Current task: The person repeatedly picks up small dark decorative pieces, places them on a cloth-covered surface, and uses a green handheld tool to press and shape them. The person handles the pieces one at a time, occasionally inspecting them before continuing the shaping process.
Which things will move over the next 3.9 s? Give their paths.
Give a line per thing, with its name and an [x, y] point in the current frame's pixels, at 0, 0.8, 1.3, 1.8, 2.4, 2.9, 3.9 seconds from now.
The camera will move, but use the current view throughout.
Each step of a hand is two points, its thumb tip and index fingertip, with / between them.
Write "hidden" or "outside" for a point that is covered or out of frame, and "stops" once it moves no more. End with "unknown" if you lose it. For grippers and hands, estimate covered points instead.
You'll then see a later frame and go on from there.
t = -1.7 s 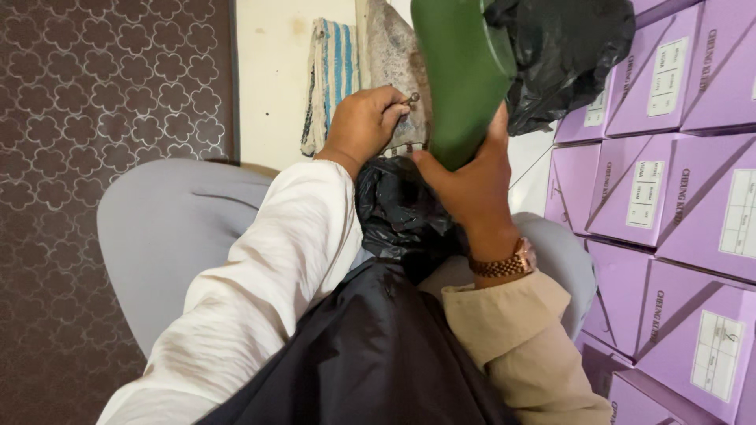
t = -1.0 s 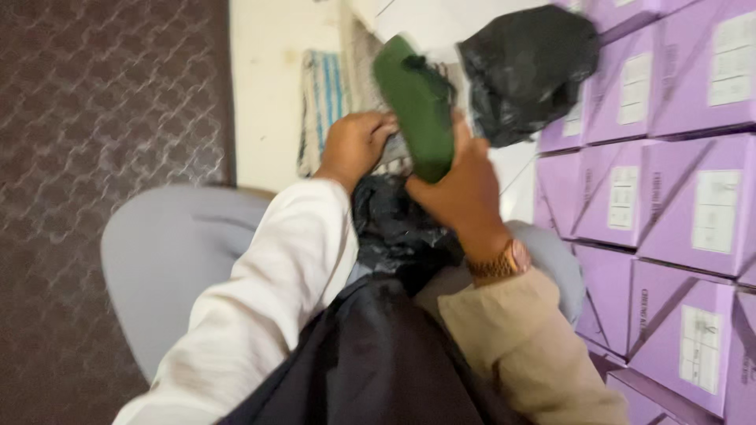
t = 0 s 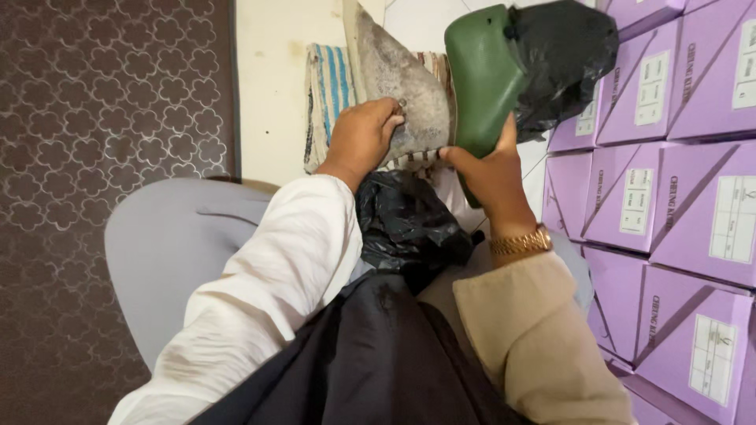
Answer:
green plastic shoe last: [484, 89] [473, 126] [490, 124] [500, 110] stops
metal hole punch: [398, 107] [374, 91] [405, 103] [443, 119] [480, 113] [476, 113] [457, 127]
dark flower cutout: hidden [385, 118] [386, 120] [411, 116] [407, 106] [359, 38] hidden
left hand: [402, 118]/[395, 114] [385, 106]/[376, 102] [386, 109]/[385, 103] [409, 128]/[399, 83] [398, 115]/[405, 99] [355, 38]/[353, 32] [396, 237]/[400, 233]
right hand: [446, 153]/[492, 100] [454, 184]/[497, 133] [459, 164]/[509, 134] [443, 117]/[443, 109] [504, 109]/[493, 103] [499, 109]/[488, 109] [476, 115]/[463, 120]

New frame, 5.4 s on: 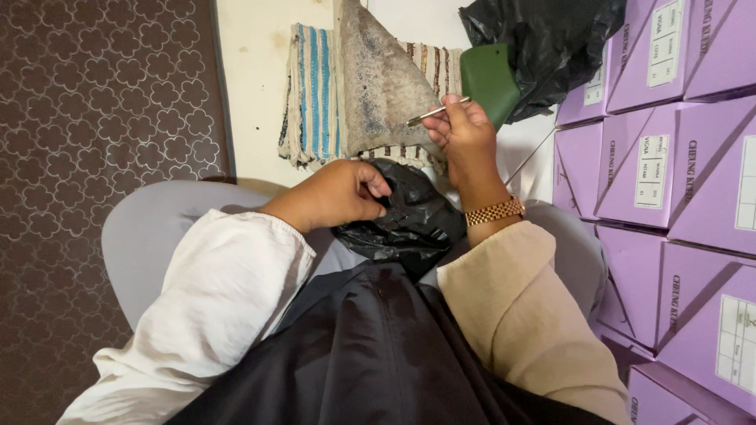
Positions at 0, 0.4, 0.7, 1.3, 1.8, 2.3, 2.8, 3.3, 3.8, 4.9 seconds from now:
metal hole punch: [439, 111] [439, 111] [441, 111] [425, 108] [428, 108] [430, 108] [432, 108] [420, 91] [414, 86] [398, 97]
dark flower cutout: hidden hidden hidden [375, 118] [376, 105] [377, 103] [370, 91] [366, 98] [369, 100] [365, 110]
left hand: [377, 211]/[383, 198] [383, 212]/[395, 197] [382, 203]/[385, 202] [362, 108]/[365, 91] [371, 113]/[375, 94] [371, 106]/[372, 93] [363, 99]/[360, 76] [358, 105]/[349, 86] [363, 109]/[353, 111] [358, 121]/[357, 101]
right hand: [452, 98]/[445, 104] [454, 95]/[447, 102] [455, 96]/[447, 104] [399, 113]/[399, 99] [394, 113]/[400, 107] [395, 107]/[392, 103] [443, 84]/[422, 88] [427, 68]/[417, 76] [415, 85]/[417, 76] [394, 98]/[398, 88]

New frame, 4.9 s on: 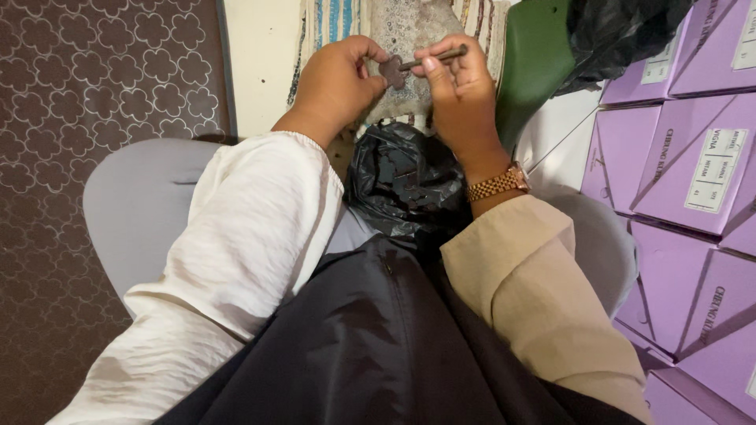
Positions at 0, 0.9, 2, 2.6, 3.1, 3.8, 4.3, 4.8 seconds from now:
green plastic shoe last: [534, 64] [534, 64] [534, 64] [556, 49] [443, 39] [445, 22] [431, 67] [551, 66]
metal hole punch: [433, 59] [419, 64] [406, 60] [402, 58] [402, 62] [402, 64] [428, 52] [455, 40]
left hand: [381, 84]/[382, 60] [364, 93]/[360, 55] [406, 68]/[397, 65] [406, 67]/[396, 65] [406, 67]/[394, 65] [405, 67]/[398, 61] [400, 67]/[399, 66] [398, 85]/[389, 48]
right hand: [428, 60]/[434, 48] [412, 68]/[416, 59] [516, 70]/[593, 67] [508, 104]/[536, 77] [421, 121]/[481, 33] [422, 114]/[500, 8] [429, 140]/[470, 58] [505, 121]/[566, 80]

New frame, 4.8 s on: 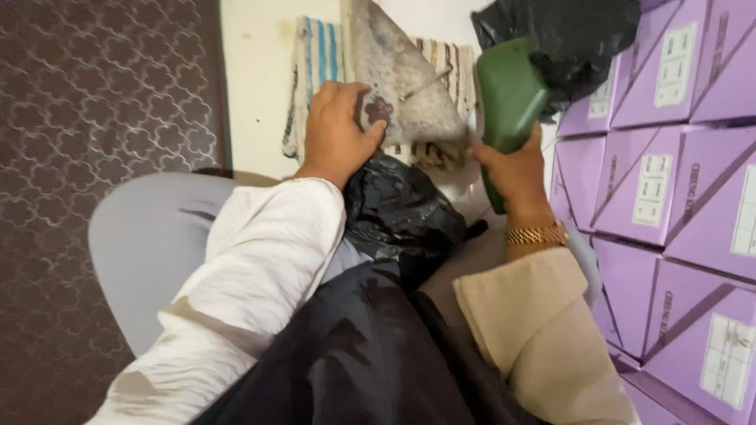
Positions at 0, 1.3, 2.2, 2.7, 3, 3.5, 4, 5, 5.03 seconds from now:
green plastic shoe last: [510, 104] [488, 105] stops
metal hole punch: [425, 84] [413, 93] [463, 101] [455, 132] [454, 133] [453, 138] [439, 133] hidden hidden
dark flower cutout: [378, 111] [316, 8] hidden hidden hidden hidden hidden hidden hidden
left hand: [377, 121]/[368, 91] [317, 10]/[317, 6] [395, 217]/[406, 215] [389, 212]/[391, 209] [388, 206]/[394, 197] [385, 204]/[390, 197] [377, 137]/[384, 119] [385, 128]/[386, 112] [384, 126]/[387, 114]
right hand: [475, 151]/[524, 115] [423, 97]/[419, 84] [470, 97]/[456, 95] [443, 140]/[438, 129] [440, 140]/[442, 131] [435, 140]/[441, 128] [424, 139]/[425, 134] [403, 125]/[408, 118] [404, 124]/[409, 116]

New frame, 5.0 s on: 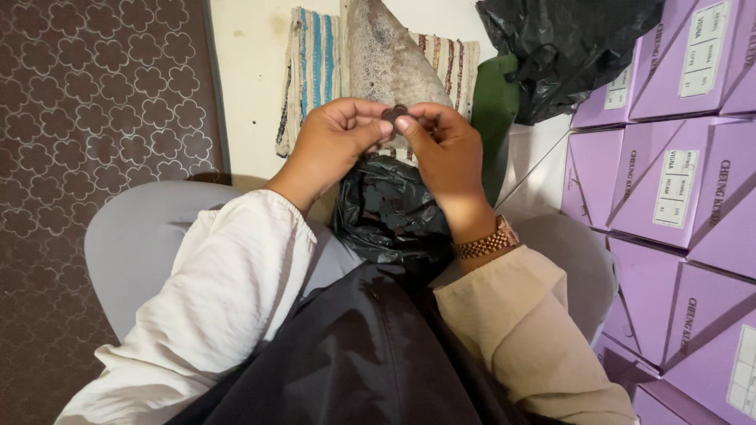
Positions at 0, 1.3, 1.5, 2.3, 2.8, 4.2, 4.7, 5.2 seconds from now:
metal hole punch: hidden [429, 126] [459, 108] [451, 110] [447, 110] [447, 104] [431, 101] [398, 97]
dark flower cutout: [395, 116] [332, 104] [349, 106] [350, 101] [351, 103] [370, 108] stops
triangular stone slab: [391, 73] [388, 84] [391, 87] [392, 90] [389, 94] [383, 97] stops
left hand: [383, 125]/[386, 112] [326, 106]/[337, 84] [331, 113]/[341, 92] [338, 105]/[346, 78] [341, 103]/[351, 79] [364, 105]/[359, 99] [365, 109]/[354, 98] [356, 105]/[356, 101]
right hand: [405, 123]/[410, 113] [402, 163]/[451, 73] [424, 108]/[446, 92] [434, 101]/[434, 109] [422, 115]/[442, 124] [450, 107]/[442, 94] [425, 96]/[416, 90] [389, 102]/[387, 95]

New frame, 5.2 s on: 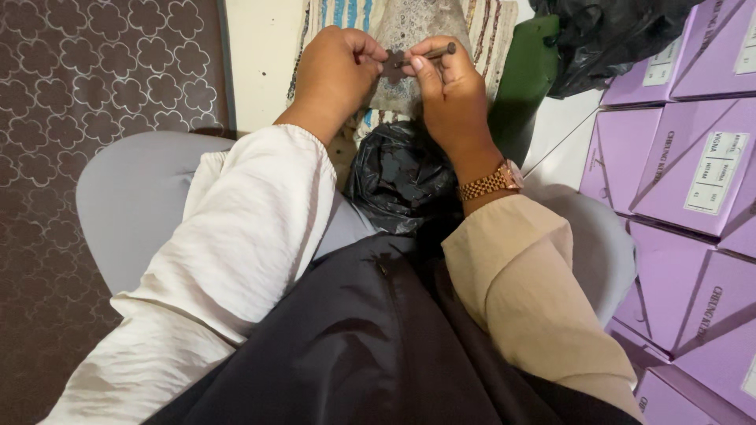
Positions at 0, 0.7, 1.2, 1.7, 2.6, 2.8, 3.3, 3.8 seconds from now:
green plastic shoe last: [524, 80] [524, 80] [524, 80] [524, 80] [438, 44] [432, 38] [435, 28] [488, 30]
metal hole punch: [428, 56] [423, 59] [416, 58] [407, 59] [396, 59] [395, 57] [396, 59] [400, 48]
left hand: [377, 63]/[377, 58] [346, 42]/[349, 26] [404, 69]/[394, 48] [403, 66]/[401, 58] [399, 64]/[397, 59] [401, 62]/[398, 56] [399, 69]/[393, 61] [400, 66]/[393, 60]
right hand: [416, 60]/[415, 52] [412, 61]/[410, 57] [408, 61]/[410, 53] [517, 83]/[556, 58] [408, 130]/[464, 58] [404, 115]/[475, 41] [403, 108]/[469, 47] [438, 113]/[490, 49]

